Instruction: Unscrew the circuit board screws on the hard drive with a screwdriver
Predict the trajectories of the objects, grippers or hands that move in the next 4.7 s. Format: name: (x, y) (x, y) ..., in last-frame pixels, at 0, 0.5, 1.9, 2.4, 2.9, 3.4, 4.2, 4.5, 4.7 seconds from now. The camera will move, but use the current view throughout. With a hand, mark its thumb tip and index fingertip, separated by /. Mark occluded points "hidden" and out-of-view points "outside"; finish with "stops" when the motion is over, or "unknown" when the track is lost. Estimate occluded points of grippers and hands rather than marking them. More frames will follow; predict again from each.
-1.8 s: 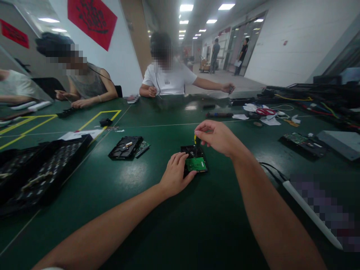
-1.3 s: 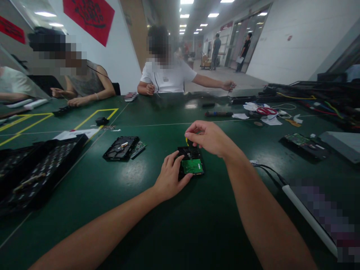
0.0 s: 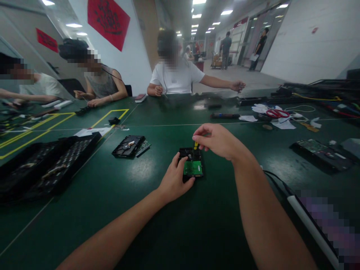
black and yellow screwdriver: (196, 146) (196, 145) (213, 150) (208, 146) (195, 145) (196, 145) stops
left hand: (192, 178)/(188, 157) (191, 178)/(190, 159) (196, 183)/(198, 166) (198, 183)/(198, 163) (189, 179)/(190, 159) stops
right hand: (193, 138)/(193, 138) (195, 137)/(196, 137) (211, 156)/(214, 140) (209, 147)/(209, 138) (193, 138)/(196, 134) (193, 137)/(196, 136) (191, 138)/(193, 139) (190, 139)/(194, 139) (193, 138)/(197, 136)

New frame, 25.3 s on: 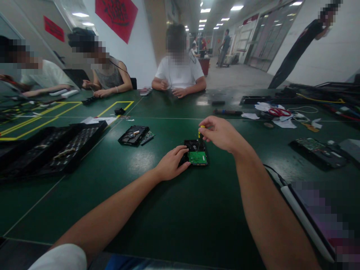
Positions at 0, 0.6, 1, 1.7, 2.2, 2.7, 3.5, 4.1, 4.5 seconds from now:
right hand: (199, 130)/(199, 127) (197, 127)/(199, 128) (198, 128)/(200, 129) (198, 128)/(203, 129) (199, 128)/(203, 128) (200, 128)/(204, 128) (201, 127)/(203, 128) stops

